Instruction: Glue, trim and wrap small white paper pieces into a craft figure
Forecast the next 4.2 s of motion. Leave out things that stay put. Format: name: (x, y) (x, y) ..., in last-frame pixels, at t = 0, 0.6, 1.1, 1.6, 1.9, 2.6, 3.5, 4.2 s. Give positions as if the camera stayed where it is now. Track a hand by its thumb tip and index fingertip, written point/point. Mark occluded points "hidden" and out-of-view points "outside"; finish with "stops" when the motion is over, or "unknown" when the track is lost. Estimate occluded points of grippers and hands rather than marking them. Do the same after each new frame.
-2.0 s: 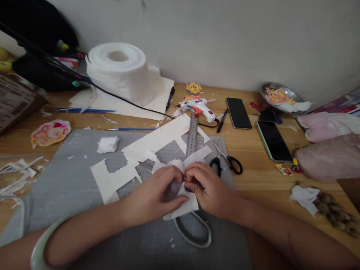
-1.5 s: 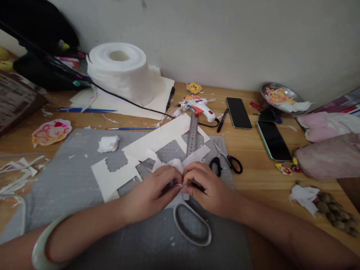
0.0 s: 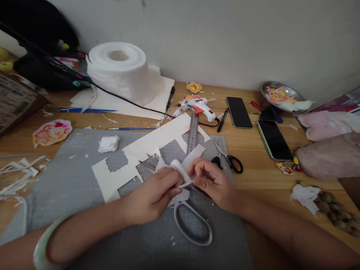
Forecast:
white tissue sheet: (183, 177) (182, 179) (185, 182) (182, 182) (182, 184) (179, 184) stops
left hand: (179, 188)/(179, 195) (178, 187)/(178, 194) (180, 189)/(180, 198) (179, 189)/(179, 198) (176, 186)/(176, 197) (174, 184)/(178, 194) (176, 186)/(180, 188) (178, 189)/(182, 193)
right hand: (193, 181)/(199, 182) (193, 182)/(197, 183) (200, 182)/(204, 187) (189, 187)/(198, 190) (193, 182)/(200, 183) (184, 187)/(192, 191) (184, 189)/(190, 190) (185, 187)/(190, 189)

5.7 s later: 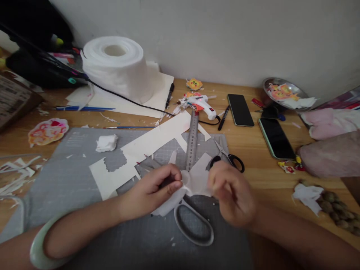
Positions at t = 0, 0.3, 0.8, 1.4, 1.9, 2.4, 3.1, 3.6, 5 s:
white tissue sheet: (184, 187) (181, 191) (178, 197) (180, 192) (181, 192) (180, 193) stops
left hand: (179, 183)/(179, 187) (181, 191)/(181, 195) (182, 191)/(182, 200) (186, 196)/(188, 198) (185, 195)/(182, 197) (182, 195)/(182, 198) (182, 195)/(181, 199) (184, 196)/(184, 200) (184, 198)/(183, 200)
right hand: (210, 189)/(209, 194) (185, 207)/(184, 204) (182, 198)/(185, 194) (185, 193)/(193, 196) (185, 191)/(191, 196) (183, 196)/(187, 196) (189, 185)/(196, 193) (187, 192)/(194, 196) (188, 195)/(193, 199)

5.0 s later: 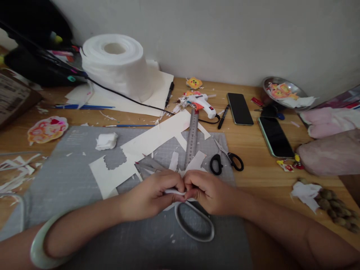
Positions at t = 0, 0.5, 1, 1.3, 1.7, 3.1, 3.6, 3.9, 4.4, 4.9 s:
left hand: (184, 195)/(183, 198) (184, 196)/(184, 200) (184, 195)/(182, 198) (182, 195)/(179, 202) (182, 189)/(176, 198) (181, 187)/(176, 198) (181, 188)/(177, 198) (179, 188)/(173, 198) (181, 181)/(174, 190) (179, 178)/(175, 189)
right hand: (187, 193)/(193, 196) (187, 193)/(192, 195) (185, 191)/(191, 194) (188, 189)/(195, 194) (186, 188)/(193, 193) (181, 199)/(186, 194) (184, 192)/(196, 193) (187, 185)/(196, 190) (187, 179)/(189, 183) (183, 187)/(187, 187)

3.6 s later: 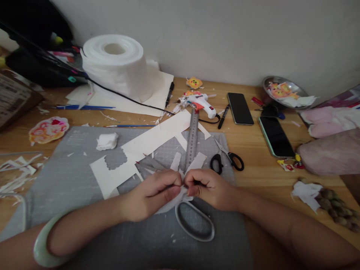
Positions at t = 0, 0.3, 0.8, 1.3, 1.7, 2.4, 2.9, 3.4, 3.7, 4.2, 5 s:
white tissue sheet: (180, 195) (181, 195) (181, 194) (180, 195) (182, 195) (179, 192) (183, 193) (180, 192) (185, 193) (186, 191) (184, 204)
left hand: (181, 188)/(177, 198) (179, 188)/(173, 198) (181, 181)/(175, 190) (179, 178)/(175, 189) (182, 182)/(177, 193) (187, 200)/(175, 196) (184, 192)/(169, 193) (183, 190)/(169, 194) (184, 187)/(169, 193) (184, 188)/(169, 193) (182, 198)/(172, 207)
right hand: (185, 191)/(196, 193) (188, 185)/(196, 189) (187, 179)/(190, 183) (184, 187)/(188, 187) (187, 181)/(194, 189) (183, 191)/(190, 192) (189, 179)/(191, 185) (184, 193)/(189, 191) (188, 178)/(194, 186) (195, 171)/(194, 182) (182, 204)/(190, 202)

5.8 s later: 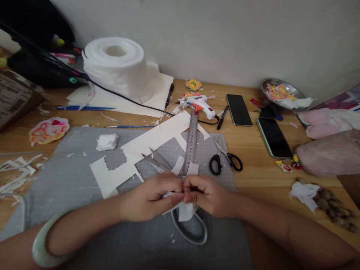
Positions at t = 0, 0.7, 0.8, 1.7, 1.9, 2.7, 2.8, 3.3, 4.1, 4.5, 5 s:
white tissue sheet: (184, 205) (185, 201) (186, 202) (184, 209) (184, 206) (184, 206) (183, 203) (183, 204) (184, 207) (181, 198) (181, 202)
left hand: (183, 196)/(175, 206) (181, 194)/(170, 203) (182, 195)/(172, 202) (181, 196)/(173, 204) (179, 195)/(169, 203) (177, 192)/(168, 201) (177, 191)/(170, 199) (178, 188)/(169, 199) (181, 192)/(171, 201) (179, 182)/(170, 192) (180, 181)/(171, 193)
right hand: (181, 198)/(191, 199) (191, 185)/(195, 192) (190, 190)/(192, 190) (181, 206)/(192, 203) (188, 198)/(195, 201) (188, 199)/(195, 200) (187, 199)/(193, 196) (189, 199)/(196, 201) (181, 202)/(193, 202) (186, 192)/(191, 193) (184, 193)/(195, 197)

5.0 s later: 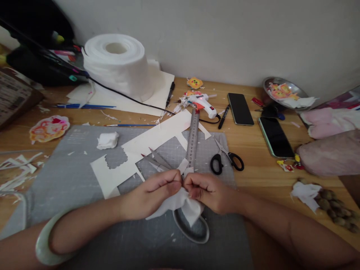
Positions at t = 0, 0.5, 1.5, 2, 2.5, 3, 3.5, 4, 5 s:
white tissue sheet: (182, 201) (185, 201) (186, 201) (187, 205) (185, 203) (185, 198) (191, 208) (191, 205) (198, 199)
left hand: (181, 181)/(172, 193) (183, 187)/(172, 196) (186, 187)/(174, 194) (186, 191)/(176, 198) (187, 191)/(177, 200) (184, 185)/(173, 195) (188, 194)/(177, 202) (188, 194)/(180, 204) (186, 195)/(176, 204)
right hand: (185, 192)/(196, 197) (185, 196)/(188, 190) (188, 189)/(191, 188) (184, 196)/(194, 197) (191, 195)/(197, 197) (197, 183)/(198, 190) (185, 198)/(190, 194) (185, 190)/(193, 195) (221, 188)/(217, 196)

